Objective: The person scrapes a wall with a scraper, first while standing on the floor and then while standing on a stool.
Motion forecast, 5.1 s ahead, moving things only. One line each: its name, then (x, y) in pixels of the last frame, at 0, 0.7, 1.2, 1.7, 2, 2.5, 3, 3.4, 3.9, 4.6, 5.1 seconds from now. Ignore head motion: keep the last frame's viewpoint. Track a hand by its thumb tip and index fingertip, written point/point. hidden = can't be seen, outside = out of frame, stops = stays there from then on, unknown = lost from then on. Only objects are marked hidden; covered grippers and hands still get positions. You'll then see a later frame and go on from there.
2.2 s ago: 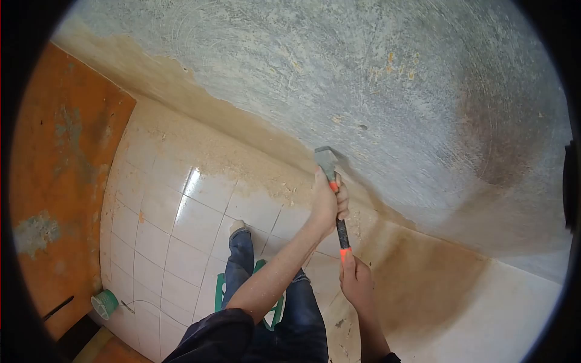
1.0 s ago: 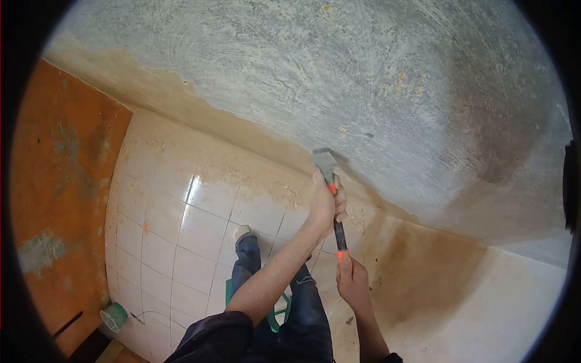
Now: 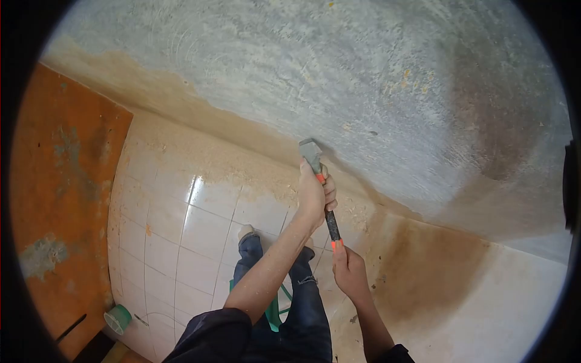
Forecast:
scraper with black and orange handle: (329, 207) (331, 208) (319, 202) (314, 198) (315, 198) (300, 193) (306, 197) (305, 199) (316, 205) (307, 196) (301, 196)
left hand: (302, 156)/(324, 175) (306, 159)/(326, 177) (292, 154)/(313, 171) (286, 152)/(305, 165) (286, 149)/(306, 166) (273, 142)/(292, 160) (279, 148)/(297, 166) (281, 148)/(299, 168) (293, 153)/(309, 170) (284, 148)/(300, 164) (276, 144)/(293, 161)
right hand: (340, 245)/(337, 264) (343, 249)/(337, 268) (332, 243)/(328, 256) (328, 238)/(327, 253) (329, 242)/(326, 259) (316, 238)/(313, 250) (321, 238)/(317, 249) (316, 242)/(311, 252) (325, 248)/(319, 262) (323, 240)/(319, 257) (316, 240)/(310, 259)

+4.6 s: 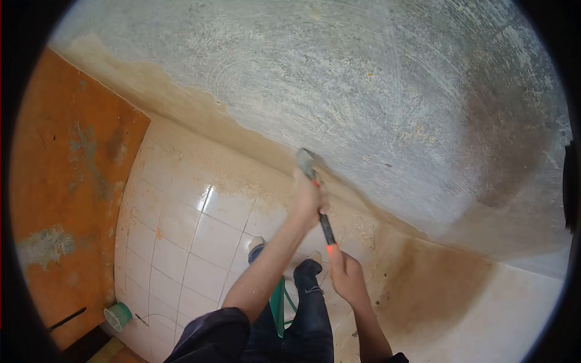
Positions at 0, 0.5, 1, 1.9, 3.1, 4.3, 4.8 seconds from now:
scraper with black and orange handle: (323, 213) (318, 212) (301, 204) (290, 198) (270, 184) (270, 207) (279, 212)
left hand: (305, 168)/(318, 184) (298, 165)/(312, 181) (284, 158)/(296, 174) (275, 155)/(287, 171) (253, 142)/(262, 155) (261, 155)/(274, 167) (268, 161)/(275, 166)
right hand: (336, 253)/(330, 269) (329, 253)/(323, 270) (318, 246)/(313, 262) (303, 242)/(300, 255) (284, 221)/(284, 239) (277, 234)/(273, 264) (287, 236)/(285, 260)

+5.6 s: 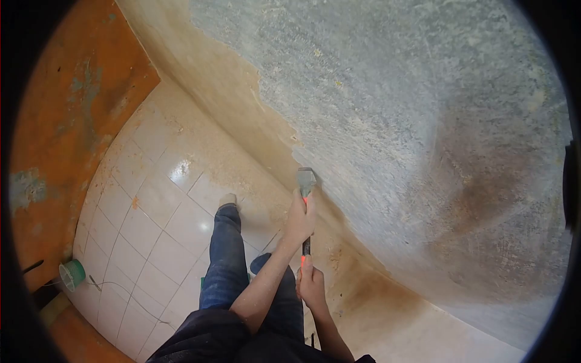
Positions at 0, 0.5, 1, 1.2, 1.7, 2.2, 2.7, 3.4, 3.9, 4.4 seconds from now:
scraper with black and orange handle: (306, 231) (307, 230) (307, 233) (303, 228) (297, 217) (298, 231) (296, 226) (298, 221) (315, 242) (352, 271)
left hand: (313, 195)/(309, 200) (316, 196)/(311, 190) (314, 194)/(308, 192) (308, 189)/(301, 189) (302, 179)/(298, 178) (309, 190)/(304, 187) (307, 185)/(302, 182) (307, 177)/(301, 182) (324, 189)/(316, 194) (357, 243)/(359, 241)
right hand: (309, 258)/(303, 281) (309, 260)/(303, 284) (307, 259)/(300, 283) (305, 257)/(296, 280) (305, 249)/(296, 273) (299, 259)/(288, 279) (298, 256)/(288, 282) (303, 253)/(295, 280) (319, 273)/(306, 285) (351, 298)/(338, 301)

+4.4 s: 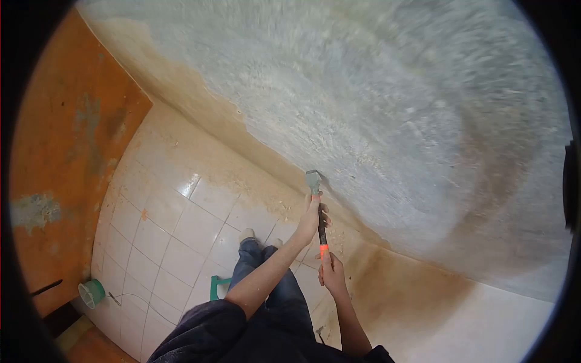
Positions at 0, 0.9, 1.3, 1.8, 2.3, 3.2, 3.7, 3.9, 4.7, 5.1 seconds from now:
scraper with black and orange handle: (321, 225) (332, 231) (330, 230) (333, 232) (328, 232) (327, 232) (324, 226) (324, 224) (327, 229) (321, 222)
left hand: (317, 194)/(323, 195) (319, 195)/(332, 207) (319, 194)/(330, 205) (322, 197)/(331, 206) (323, 199)/(332, 209) (319, 198)/(328, 207) (316, 192)/(324, 201) (315, 190)/(323, 198) (319, 192)/(328, 204) (314, 189)/(322, 199)
right hand: (326, 253)/(316, 260) (340, 250)/(334, 266) (335, 248)/(331, 265) (339, 250)/(335, 268) (332, 252)/(327, 269) (330, 250)/(325, 268) (331, 246)/(328, 265) (335, 245)/(331, 266) (332, 248)/(326, 265) (329, 248)/(325, 267)

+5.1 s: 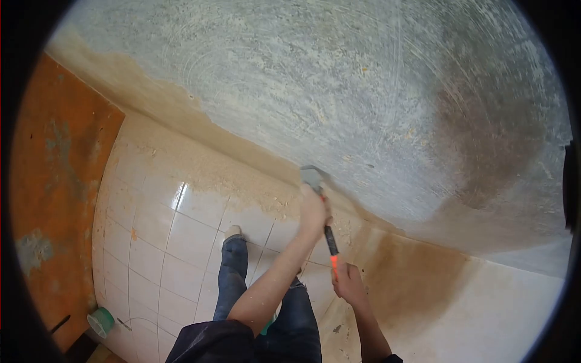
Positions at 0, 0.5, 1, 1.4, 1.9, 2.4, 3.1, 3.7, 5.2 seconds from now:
scraper with black and orange handle: (328, 230) (332, 236) (324, 230) (326, 231) (318, 229) (303, 222) (303, 228) (313, 227) (304, 226)
left hand: (313, 188)/(325, 199) (316, 191)/(329, 203) (305, 184)/(318, 195) (304, 183)/(319, 194) (298, 181)/(312, 191) (284, 173)/(297, 183) (289, 177)/(302, 190) (293, 178)/(307, 188) (287, 175)/(300, 189)
right hand: (341, 260)/(338, 283) (339, 261)/(335, 283) (333, 257)/(329, 279) (338, 258)/(334, 283) (332, 258)/(328, 283) (317, 252)/(313, 277) (315, 259)/(308, 284) (328, 256)/(324, 282) (313, 257)/(308, 282)

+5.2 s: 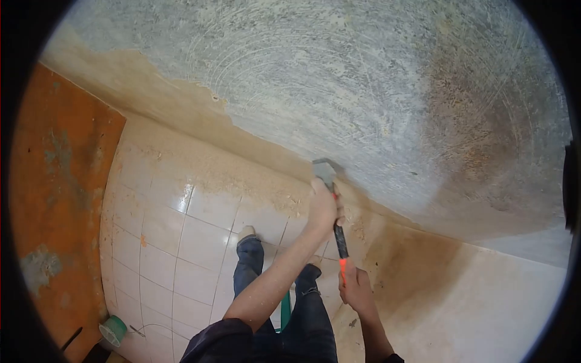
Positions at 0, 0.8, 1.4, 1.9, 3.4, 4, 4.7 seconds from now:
scraper with black and orange handle: (339, 231) (325, 221) (318, 218) (308, 212) (297, 219) (300, 207) (295, 209)
left hand: (319, 179)/(334, 193) (304, 174)/(318, 185) (297, 167)/(313, 181) (283, 162)/(298, 172) (293, 177)/(296, 185) (284, 171)/(291, 177) (279, 166)/(290, 173)
right hand: (347, 260)/(342, 284) (342, 252)/(338, 277) (331, 255)/(329, 279) (325, 244)/(321, 267) (308, 250)/(306, 278) (319, 239)/(319, 263) (314, 238)/(316, 267)

